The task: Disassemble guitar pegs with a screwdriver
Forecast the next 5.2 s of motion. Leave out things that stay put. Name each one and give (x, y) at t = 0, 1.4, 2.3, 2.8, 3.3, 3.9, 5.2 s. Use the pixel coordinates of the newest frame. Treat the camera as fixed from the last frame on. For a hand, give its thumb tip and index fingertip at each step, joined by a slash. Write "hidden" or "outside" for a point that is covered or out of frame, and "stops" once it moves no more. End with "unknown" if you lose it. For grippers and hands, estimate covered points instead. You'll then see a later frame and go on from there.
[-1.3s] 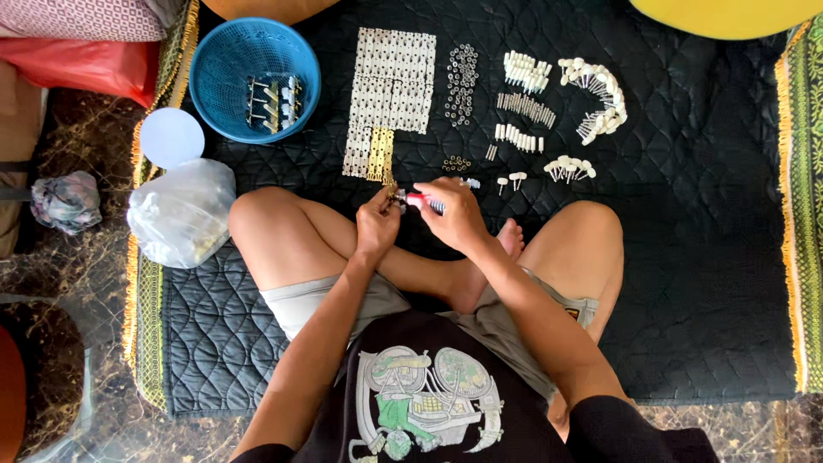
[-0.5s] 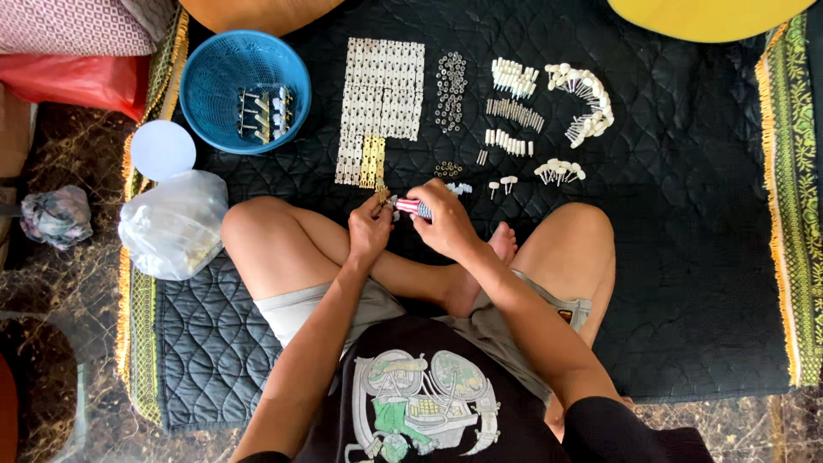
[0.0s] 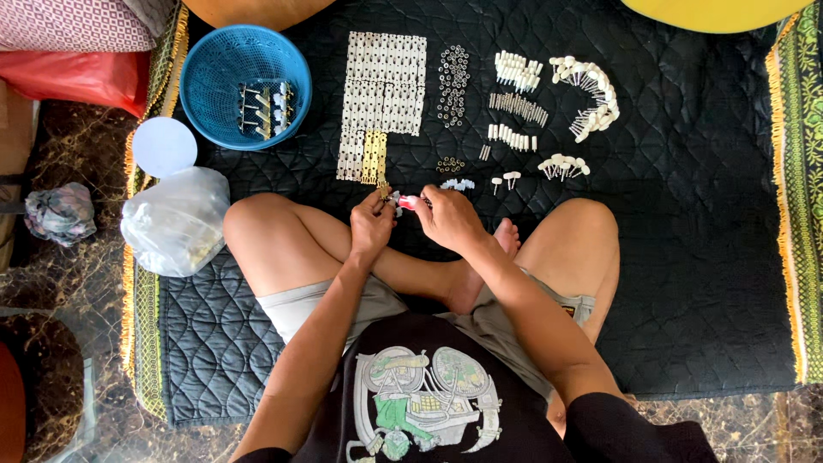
right hand: (414, 202)/(423, 202) (415, 200)/(423, 199) (416, 211)/(409, 200) (411, 208)/(411, 188) (411, 203)/(416, 196) (415, 208)/(405, 193) (427, 218)/(418, 201)

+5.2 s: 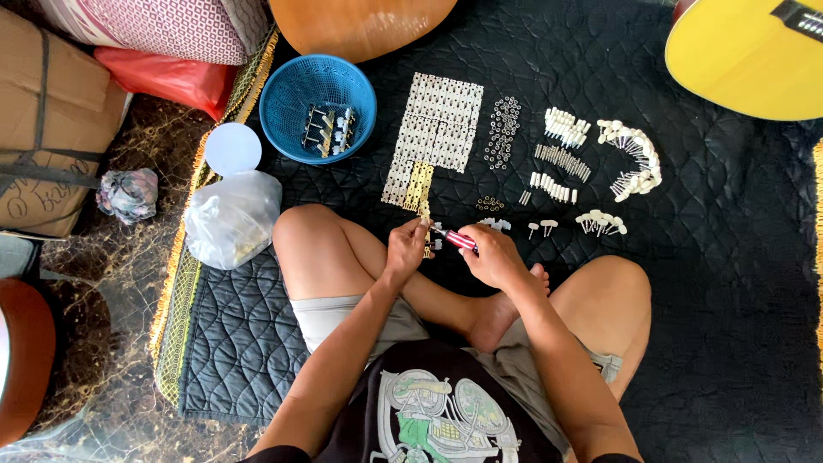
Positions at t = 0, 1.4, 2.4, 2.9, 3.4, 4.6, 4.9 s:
screwdriver with stars-and-stripes handle: (458, 239) (460, 276) stops
left hand: (425, 222)/(432, 221) (436, 228)/(445, 230) stops
right hand: (465, 250)/(458, 233) (439, 235)/(437, 230) (488, 193)/(485, 192) (463, 198)/(459, 197) (441, 221)/(437, 216) (584, 186)/(584, 181) (578, 191)/(575, 187)

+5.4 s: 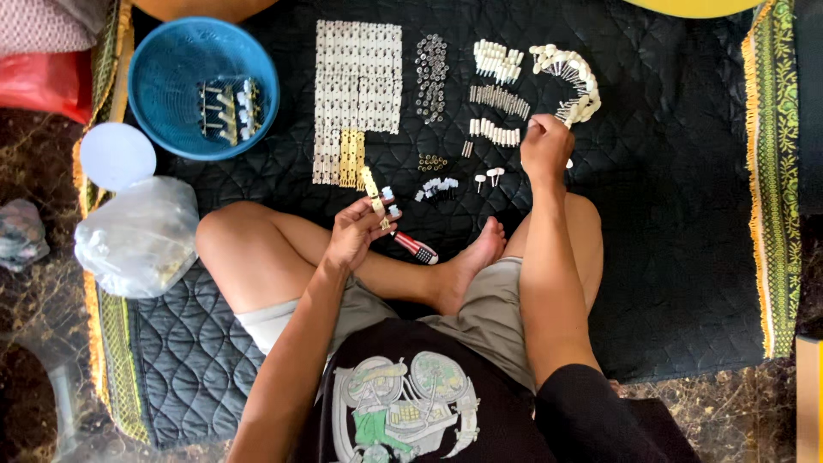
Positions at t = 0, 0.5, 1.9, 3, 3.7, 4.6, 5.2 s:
screwdriver with stars-and-stripes handle: (414, 247) (414, 247) (414, 247) (408, 206) (391, 220) (397, 228) (391, 224)
gold guitar tuner plate assembly: (375, 199) (376, 201) (372, 203) (364, 201) (358, 199) (365, 202) (364, 206)
small white tuner knob: (387, 193) (389, 199) (427, 192) hidden hidden hidden hidden
left hand: (385, 212)/(386, 199) (389, 221)/(386, 204) (385, 217)/(380, 195) (373, 211)/(356, 189) stops
right hand: (533, 123)/(530, 118) (399, 197)/(393, 188) (426, 189)/(425, 190) (411, 214)/(409, 200) (398, 224)/(400, 222) (402, 218)/(399, 236) (383, 232)/(386, 214)

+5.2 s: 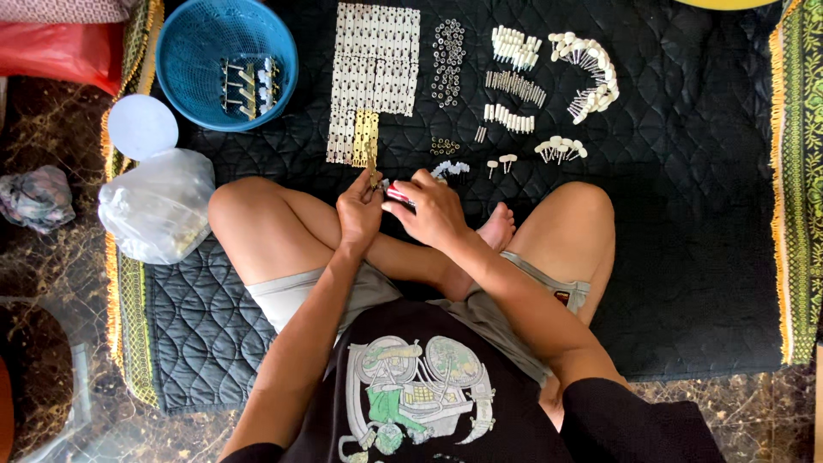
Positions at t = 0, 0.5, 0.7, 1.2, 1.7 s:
right hand: (391, 203)/(394, 186) (403, 192)/(416, 199) (396, 206)/(402, 187) (405, 191)/(410, 191) (402, 209)/(394, 193)

